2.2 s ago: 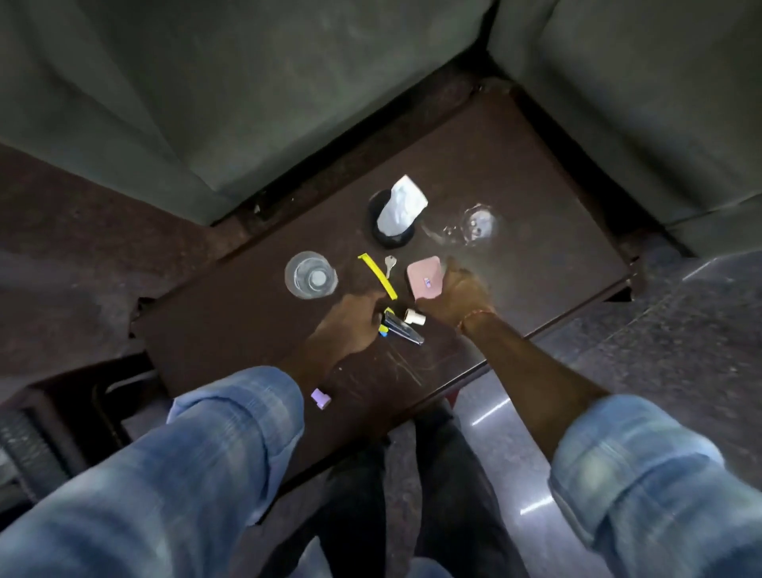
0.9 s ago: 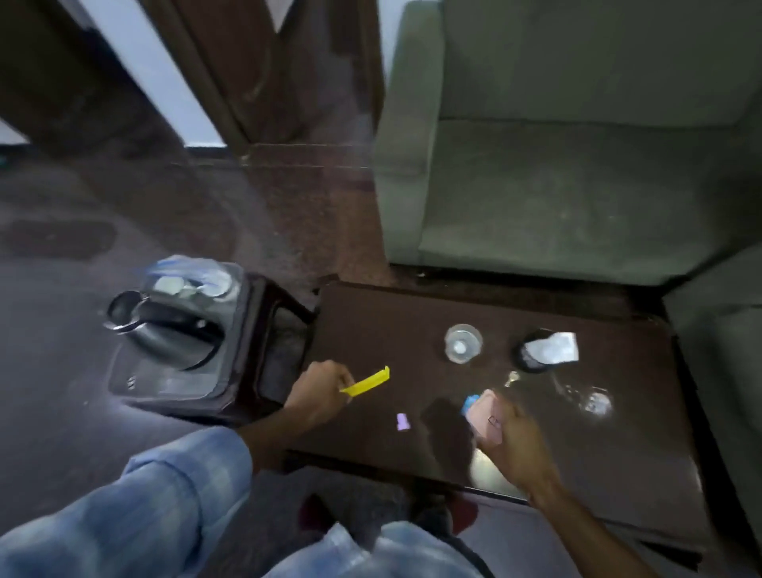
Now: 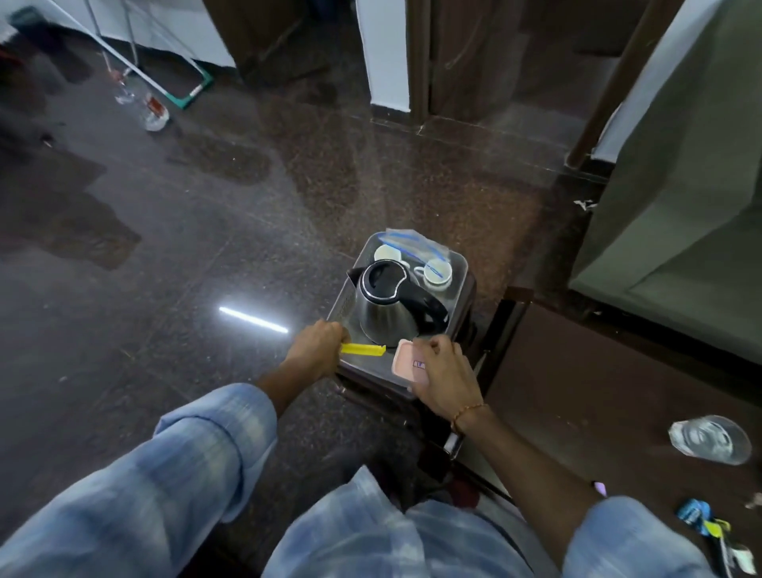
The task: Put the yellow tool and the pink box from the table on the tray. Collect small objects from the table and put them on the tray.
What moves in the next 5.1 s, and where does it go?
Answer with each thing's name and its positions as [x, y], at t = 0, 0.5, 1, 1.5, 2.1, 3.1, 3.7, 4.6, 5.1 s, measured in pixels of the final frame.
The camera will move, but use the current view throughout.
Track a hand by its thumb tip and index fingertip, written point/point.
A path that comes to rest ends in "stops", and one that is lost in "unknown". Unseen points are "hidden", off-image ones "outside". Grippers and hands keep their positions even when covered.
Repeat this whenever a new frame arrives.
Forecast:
pink box: [410, 361] [393, 356] [399, 360] stops
small purple bottle: [600, 489] [600, 489] [600, 489] [600, 489] [600, 489] [600, 489] [611, 505] [651, 508] [501, 434]
metal clipper with yellow end: [720, 543] [720, 543] [720, 543] [720, 543] [720, 543] [720, 543] [697, 514] [748, 537] [644, 466]
left hand: [333, 348]/[347, 346] [336, 334]/[346, 333] [342, 329]/[348, 331] [354, 356]/[360, 357] [576, 535]/[570, 524] [603, 498]/[618, 489] [620, 501]/[609, 494] [641, 501]/[639, 494] [489, 432]/[484, 423]
right hand: [410, 390]/[416, 345] [406, 363]/[401, 344] [400, 379]/[411, 351] [436, 407]/[452, 395] outside [710, 526]/[737, 522] [681, 516]/[715, 506] [739, 548]/[754, 522] [626, 480]/[627, 434]

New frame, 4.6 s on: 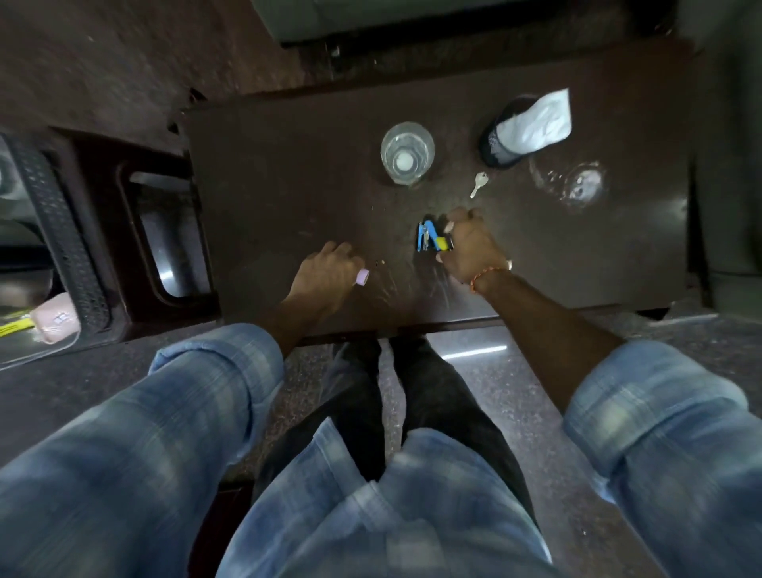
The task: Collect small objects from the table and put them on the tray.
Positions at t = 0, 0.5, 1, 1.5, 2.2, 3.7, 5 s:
small purple bottle: [362, 277] [128, 342] outside outside outside outside outside
metal clipper with yellow end: [444, 242] [264, 273] outside outside outside [17, 336] [17, 336]
left hand: [352, 277]/[354, 268] [94, 364]/[97, 352] outside outside outside [47, 386]/[60, 352] [391, 260]/[412, 245]
right hand: [439, 258]/[450, 221] [254, 305]/[231, 252] outside outside outside [158, 415]/[164, 373] [464, 304]/[465, 276]

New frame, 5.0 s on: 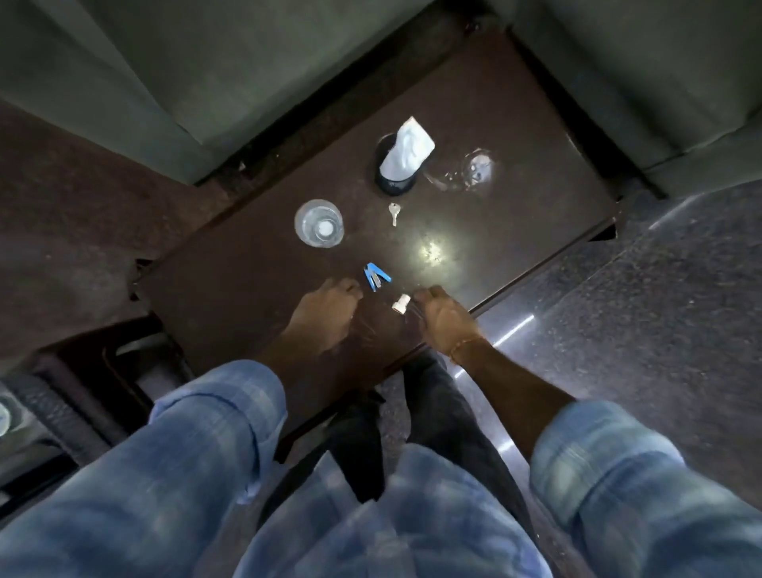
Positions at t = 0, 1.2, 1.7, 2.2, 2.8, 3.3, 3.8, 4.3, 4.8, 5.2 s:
blue clothes peg: [376, 277] [373, 302] [350, 304] [174, 474] outside outside [48, 562] [61, 546] stops
small white bottle: [401, 304] [415, 310] [398, 305] [313, 322] [54, 563] outside [70, 543] [83, 533] stops
left hand: [346, 313]/[359, 292] [366, 313]/[370, 289] [342, 314]/[338, 297] [170, 535]/[148, 517] outside outside outside outside/[25, 562] [47, 577]/[54, 554] [166, 531]/[165, 509]
right hand: [427, 317]/[417, 292] [427, 307]/[420, 298] [407, 300]/[396, 291] [303, 350]/[300, 337] outside outside outside outside/[44, 560] [61, 577]/[76, 553] [228, 507]/[229, 484]

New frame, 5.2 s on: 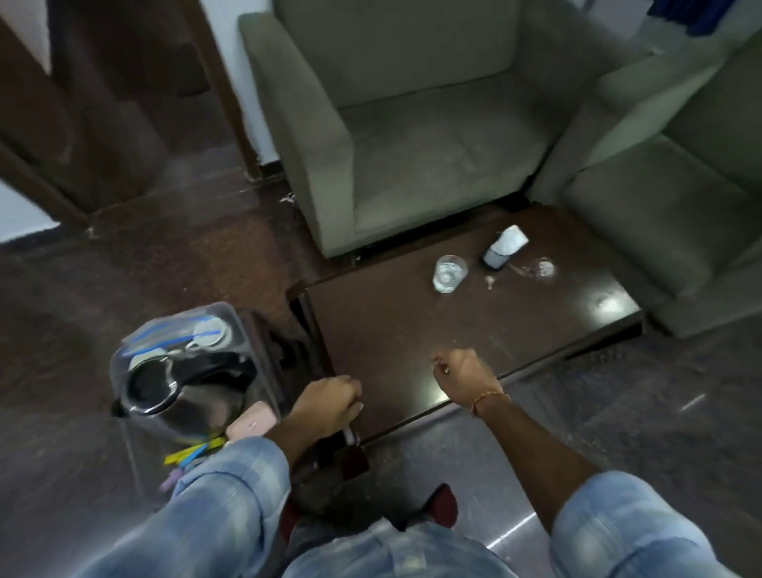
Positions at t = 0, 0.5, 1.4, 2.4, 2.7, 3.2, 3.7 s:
silver key: [489, 281] [489, 281] [489, 281] [507, 287] [513, 289] [437, 324] [247, 450]
left hand: [355, 404]/[349, 397] [492, 337]/[487, 330] [483, 295]/[478, 289] [484, 282]/[477, 275] [478, 291]/[471, 286] [379, 379]/[369, 367] [222, 538]/[196, 514]
right hand: [429, 368]/[421, 364] [551, 324]/[539, 321] [499, 271]/[497, 275] [491, 280]/[496, 281] [509, 282]/[513, 280] [441, 320]/[441, 310] [252, 454]/[249, 446]

